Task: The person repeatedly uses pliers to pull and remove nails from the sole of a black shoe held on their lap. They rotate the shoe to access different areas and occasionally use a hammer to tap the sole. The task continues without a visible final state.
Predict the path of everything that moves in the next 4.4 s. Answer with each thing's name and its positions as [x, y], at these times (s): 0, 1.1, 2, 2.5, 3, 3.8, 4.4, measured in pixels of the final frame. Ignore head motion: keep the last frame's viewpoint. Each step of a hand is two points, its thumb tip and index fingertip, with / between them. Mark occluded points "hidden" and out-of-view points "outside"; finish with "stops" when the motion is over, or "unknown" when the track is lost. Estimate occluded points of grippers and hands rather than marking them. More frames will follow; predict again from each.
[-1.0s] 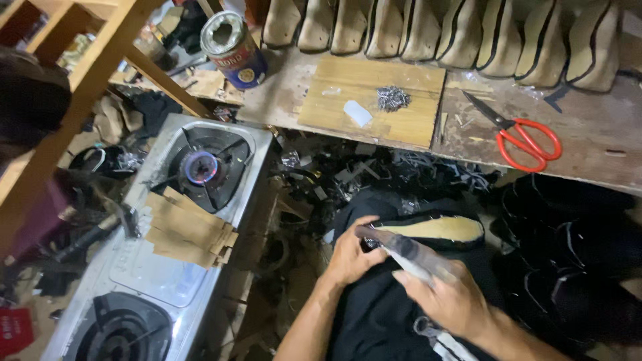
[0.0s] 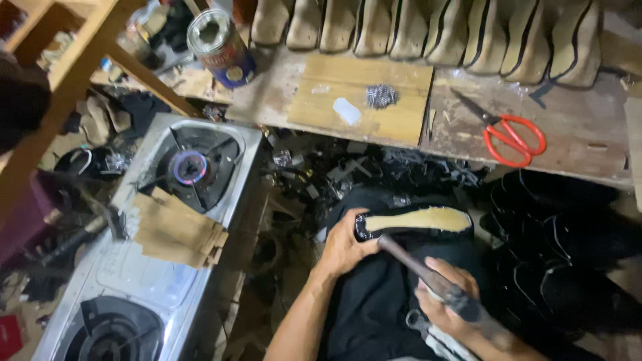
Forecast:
black shoe with tan sole: [413, 223] [424, 232] [421, 233] [420, 227] [407, 220] stops
hammer with white-wrapped handle: [447, 296] [475, 235] [587, 267] [452, 251] [451, 234] stops
left hand: [384, 245]/[367, 210] [393, 241]/[397, 208] [394, 246]/[397, 211] [406, 251]/[401, 210] [213, 216]/[192, 208] [176, 226]/[167, 222] [151, 214]/[157, 215]
right hand: [409, 281]/[417, 258] [466, 259]/[473, 252] [533, 259]/[520, 261] [437, 272]/[441, 260] [433, 253]/[443, 239] stops

